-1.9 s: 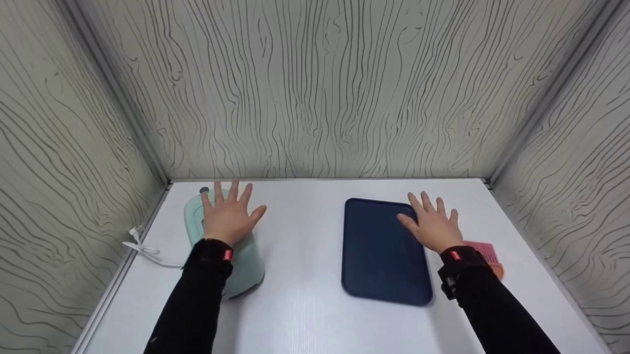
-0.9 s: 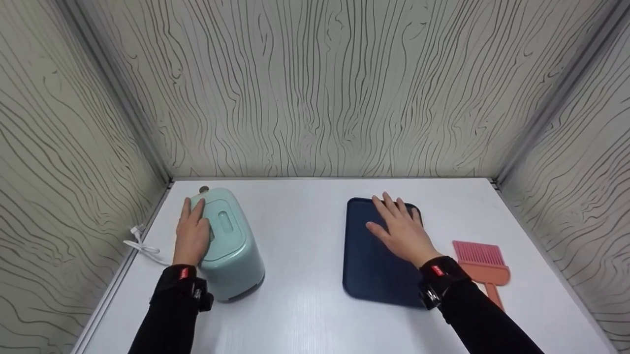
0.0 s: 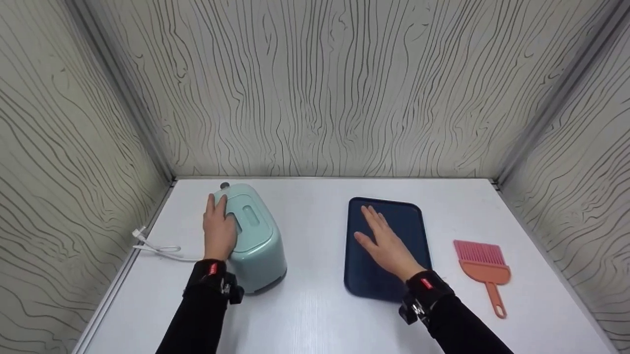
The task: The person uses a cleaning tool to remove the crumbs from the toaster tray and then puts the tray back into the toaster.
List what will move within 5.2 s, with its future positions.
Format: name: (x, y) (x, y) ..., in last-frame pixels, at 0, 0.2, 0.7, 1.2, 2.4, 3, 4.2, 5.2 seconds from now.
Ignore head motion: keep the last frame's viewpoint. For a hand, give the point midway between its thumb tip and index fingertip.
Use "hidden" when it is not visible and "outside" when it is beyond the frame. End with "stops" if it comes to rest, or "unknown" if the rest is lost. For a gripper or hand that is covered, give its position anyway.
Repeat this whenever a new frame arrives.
mint green toaster: (249, 240) (256, 238) (262, 235) (263, 234) (264, 229) stops
left hand: (234, 214) (241, 212) (248, 210) stops
right hand: (367, 229) (359, 232) (339, 241) (321, 254) (308, 269) (305, 270) (306, 276) (306, 276)

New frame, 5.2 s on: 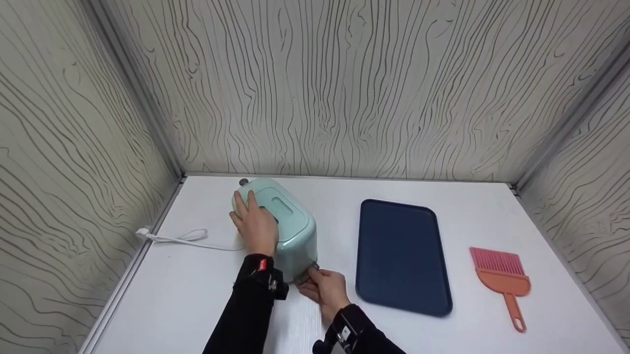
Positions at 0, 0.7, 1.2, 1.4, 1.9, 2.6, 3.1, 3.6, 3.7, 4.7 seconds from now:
metal crumb tray: (307, 272) (309, 275) (309, 276) (311, 277) (314, 277) (319, 277) (322, 278) (326, 280) (326, 280) (337, 286)
right hand: (316, 279) (322, 283) (327, 287) (329, 288) (336, 291) (345, 293) (349, 295) (355, 299) (357, 299) (373, 310)

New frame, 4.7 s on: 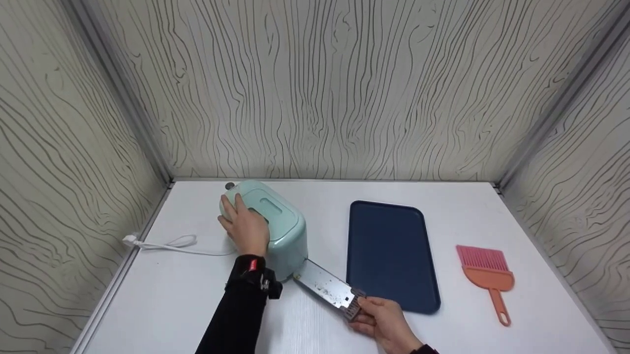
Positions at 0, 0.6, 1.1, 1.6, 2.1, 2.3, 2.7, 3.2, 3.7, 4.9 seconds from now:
metal crumb tray: (328, 287) (342, 284) (354, 269) (361, 256) (359, 246) (357, 245) (352, 243) (351, 244) (362, 245) (372, 254)
right hand: (364, 309) (378, 307) (390, 294) (395, 282) (392, 276) (389, 274) (384, 274) (381, 276) (375, 284) (362, 292)

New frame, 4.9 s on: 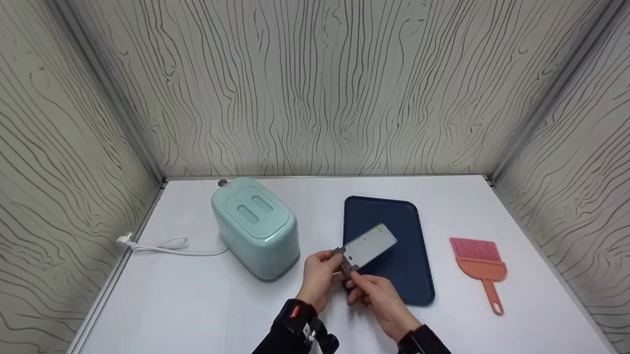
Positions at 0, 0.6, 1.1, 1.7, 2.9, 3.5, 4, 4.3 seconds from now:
orange brush with pink bristles: (480, 266) (480, 266) (480, 266) (480, 265) (488, 257) (486, 264) (484, 257) (468, 223)
right hand: (357, 286) (445, 269) (496, 285) (498, 290) (512, 247) (499, 257) (501, 248) (488, 220)

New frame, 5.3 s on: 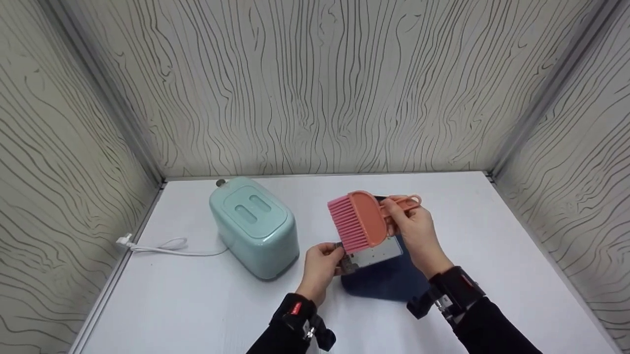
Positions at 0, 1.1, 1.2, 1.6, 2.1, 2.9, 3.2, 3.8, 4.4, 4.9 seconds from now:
orange brush with pink bristles: (366, 218) (396, 213) (401, 213) (408, 214) (413, 212) (369, 215) (362, 224) (374, 227) (393, 226) (404, 225)
right hand: (392, 210) (415, 209) (420, 208) (426, 209) (433, 208) (395, 210) (386, 217) (395, 218) (413, 218) (424, 217)

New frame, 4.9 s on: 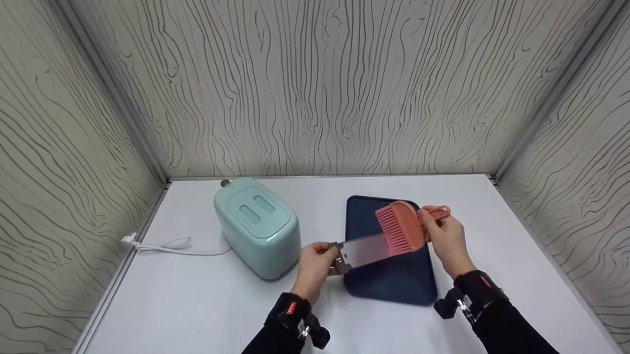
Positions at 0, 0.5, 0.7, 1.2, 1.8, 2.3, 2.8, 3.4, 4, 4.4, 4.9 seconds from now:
metal crumb tray: (364, 252) (363, 251) (363, 251) (363, 253) (347, 261) (349, 256) (361, 251) stops
orange brush with pink bristles: (408, 226) (414, 225) (414, 222) (388, 221) (369, 238) (380, 240) (401, 236) (413, 234) (417, 225) (407, 220) (402, 223)
right hand: (427, 219) (433, 219) (435, 217) (412, 214) (393, 228) (400, 228) (421, 228) (431, 228) (440, 220) (433, 217) (428, 219)

